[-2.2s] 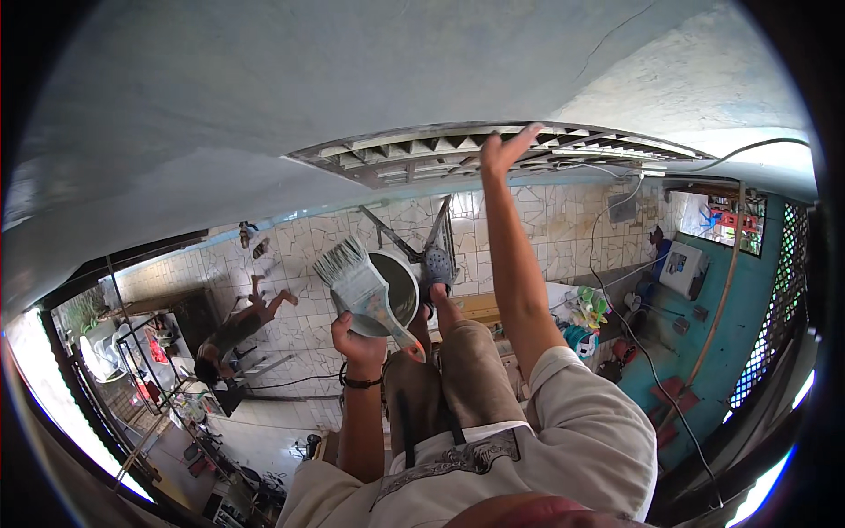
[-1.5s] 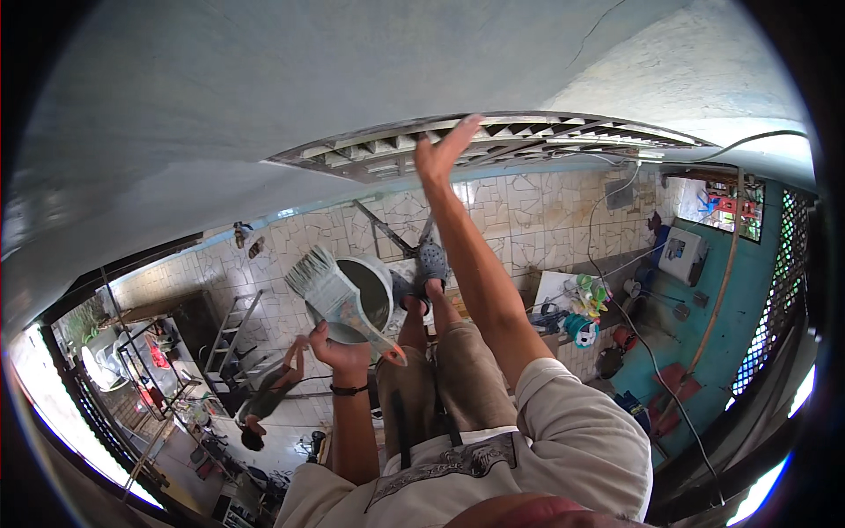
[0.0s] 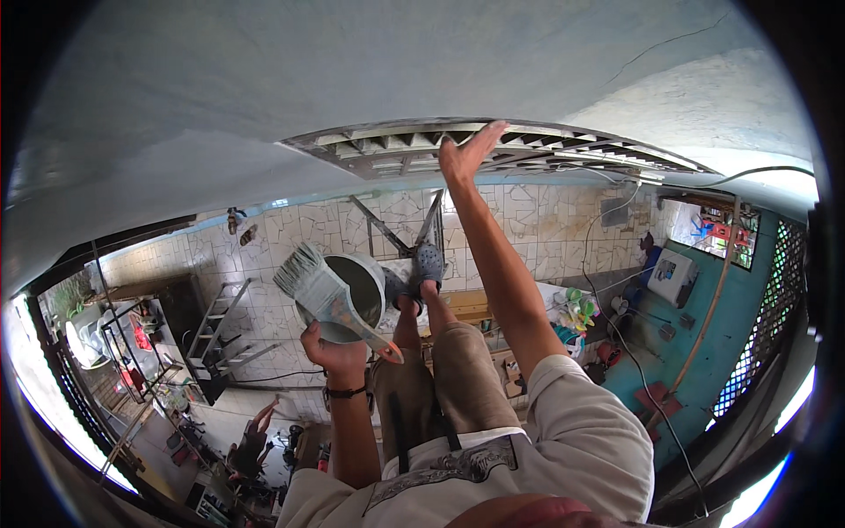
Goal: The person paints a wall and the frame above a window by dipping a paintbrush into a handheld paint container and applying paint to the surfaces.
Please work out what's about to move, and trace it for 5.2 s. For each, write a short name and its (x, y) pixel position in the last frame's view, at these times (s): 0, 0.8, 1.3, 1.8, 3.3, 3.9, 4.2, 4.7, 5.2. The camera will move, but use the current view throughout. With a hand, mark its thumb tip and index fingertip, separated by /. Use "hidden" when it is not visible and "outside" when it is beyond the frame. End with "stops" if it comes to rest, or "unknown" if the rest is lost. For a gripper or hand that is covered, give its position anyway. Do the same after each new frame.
round white paint container: (345, 297) (342, 296) (354, 292) (370, 298) (395, 307) (398, 317) (392, 317) (389, 294) (409, 301)
wide paintbrush: (331, 298) (326, 301) (335, 298) (362, 302) (386, 302) (399, 306) (413, 312) (458, 328) (463, 330)
left hand: (310, 327)/(319, 292) (304, 330)/(311, 291) (308, 325)/(318, 291) (330, 331)/(336, 294) (358, 340)/(346, 285) (368, 347)/(351, 292) (360, 342)/(359, 294) (357, 322)/(358, 285) (375, 337)/(355, 280)
right hand: (449, 144)/(500, 124) (455, 116)/(508, 122) (488, 121)/(531, 123) (419, 259)/(428, 266) (434, 375)/(424, 356) (441, 372)/(427, 364) (460, 361)/(457, 368) (503, 343)/(510, 337) (484, 348)/(499, 344)

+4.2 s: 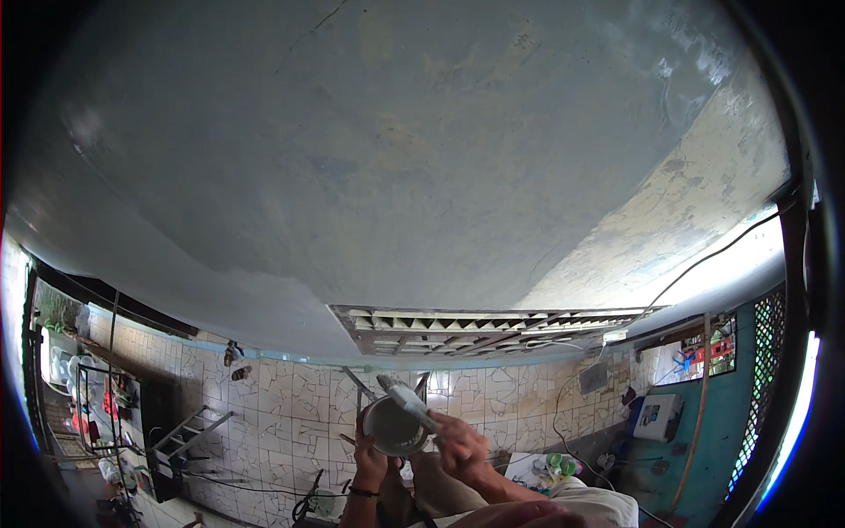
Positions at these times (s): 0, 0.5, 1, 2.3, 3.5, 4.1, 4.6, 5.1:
round white paint container: (395, 426) (391, 418) (410, 410) (432, 403) (401, 394) (397, 382) (392, 384) (383, 391)
wide paintbrush: (415, 407) (440, 412) (442, 410) (459, 396) (746, 200) (778, 122) hidden (733, 198)
left hand: (372, 438)/(373, 411) (367, 431)/(370, 411) (388, 427)/(376, 397) (430, 425)/(396, 392) (385, 409)/(369, 380) (377, 397)/(365, 373) (374, 400)/(361, 374) (365, 408)/(351, 381)
right hand: (440, 439)/(439, 437) (465, 421)/(468, 416) (454, 421)/(461, 415) (475, 402)/(481, 399) (730, 244)/(747, 260) (767, 136)/(781, 145) (783, 152)/(793, 158) (736, 248)/(742, 246)

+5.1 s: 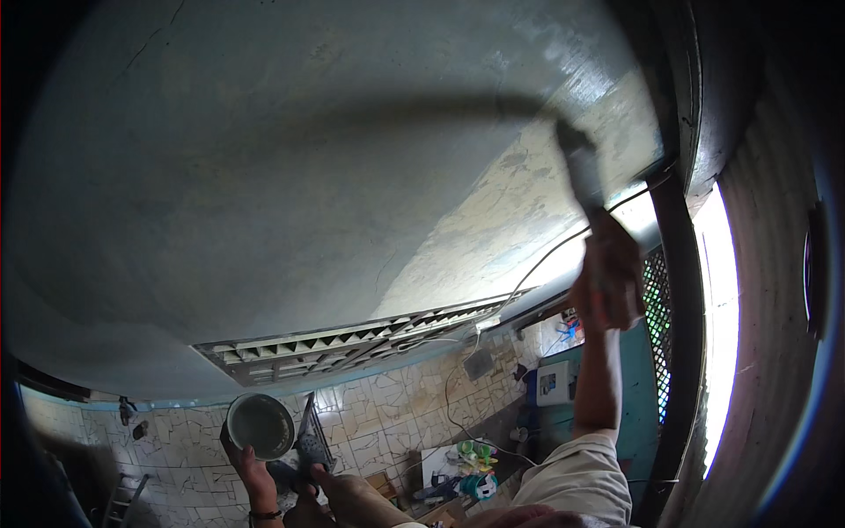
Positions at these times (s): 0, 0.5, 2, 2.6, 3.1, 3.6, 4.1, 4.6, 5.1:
round white paint container: (260, 426) (268, 427) (256, 445) (260, 446) (254, 449) (279, 448) (288, 467) (283, 460) (284, 456)
wide paintbrush: (586, 185) (631, 115) (438, 283) (634, 155) (400, 310) (585, 201) (407, 303) (424, 291) (503, 236)
left hand: (248, 448)/(229, 422) (257, 450)/(237, 421) (244, 469)/(227, 444) (246, 469)/(233, 446) (241, 473)/(228, 447) (259, 472)/(255, 446) (272, 487)/(265, 455) (266, 484)/(260, 456) (268, 478)/(264, 451)
right hand: (593, 232)/(600, 230) (612, 146)/(627, 150) (444, 324)/(446, 317) (591, 196)/(609, 192) (419, 335)/(417, 335) (551, 231)/(566, 214) (414, 331)/(407, 329) (443, 305)/(435, 301) (482, 276)/(495, 267)

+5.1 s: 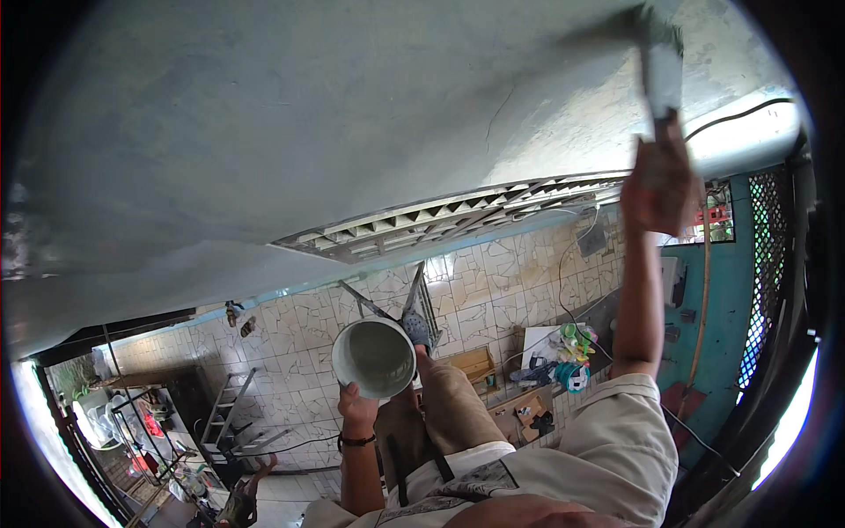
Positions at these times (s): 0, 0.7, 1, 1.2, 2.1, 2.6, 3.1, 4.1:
wide paintbrush: (663, 90) (500, 205) (533, 169) (600, 141) (511, 179) (656, 109) (497, 203) (495, 207)
right hand: (636, 140)/(653, 132) (520, 228)/(512, 223) (555, 193)/(549, 185) (615, 188)/(625, 176) (532, 210)/(533, 209) (646, 171)/(654, 182) (501, 224)/(508, 234) (505, 222)/(508, 235)

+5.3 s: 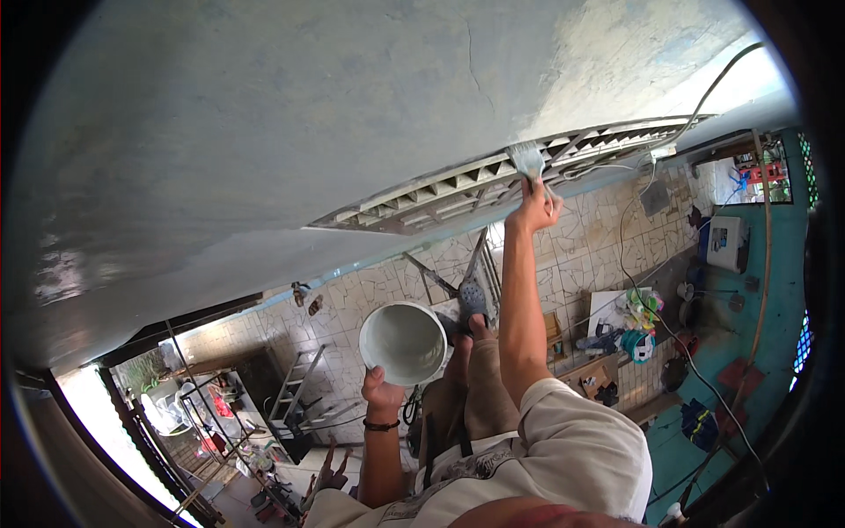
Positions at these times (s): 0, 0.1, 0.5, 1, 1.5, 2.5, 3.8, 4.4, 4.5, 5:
round white paint container: (403, 343) (403, 343) (406, 343) (407, 341) (406, 340) (394, 345) (400, 343) (419, 300) (424, 283) (424, 272)
wide paintbrush: (531, 165) (531, 160) (526, 161) (515, 167) (545, 148) (551, 137) (541, 133) (505, 215) (484, 242) (428, 276)
left hand: (377, 370)/(383, 330) (378, 371)/(384, 330) (380, 372)/(388, 331) (382, 368)/(389, 328) (381, 367)/(386, 330) (370, 374)/(375, 335) (375, 372)/(381, 336) (398, 330)/(398, 301) (406, 314)/(399, 280) (432, 307)/(387, 260)
right hand: (540, 179)/(545, 191) (545, 174)/(550, 186) (538, 174)/(542, 185) (523, 181)/(529, 190) (565, 175)/(572, 182) (574, 163)/(580, 177) (557, 167)/(553, 168) (540, 224)/(554, 230) (512, 251)/(535, 250) (434, 279)/(444, 272)

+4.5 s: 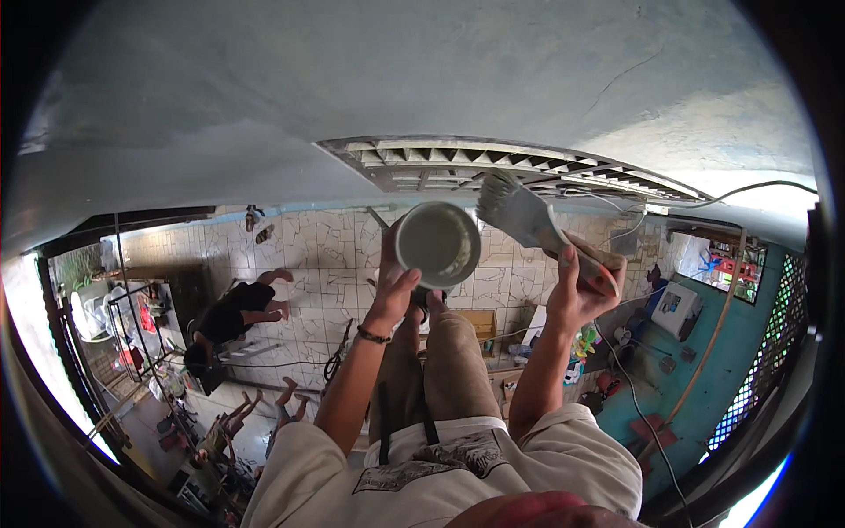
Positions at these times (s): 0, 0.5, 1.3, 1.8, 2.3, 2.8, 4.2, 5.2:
round white paint container: (437, 244) (457, 233) (463, 239) (455, 230) (461, 232) (467, 230) (409, 260) (400, 263)
wide paintbrush: (539, 226) (473, 239) (492, 232) (488, 231) (502, 232) (542, 220) (636, 172) (594, 176)
left hand: (413, 271)/(407, 232) (457, 272)/(417, 206) (465, 277)/(425, 213) (466, 267)/(420, 216) (471, 263)/(421, 221) (466, 260)/(422, 217) (402, 289)/(369, 251) (393, 297)/(360, 256)
right hand: (565, 245)/(582, 252) (479, 244)/(494, 240) (498, 242)/(512, 241) (498, 246)/(505, 241) (518, 244)/(529, 243) (571, 246)/(567, 242) (641, 206)/(636, 211) (603, 195)/(601, 201)

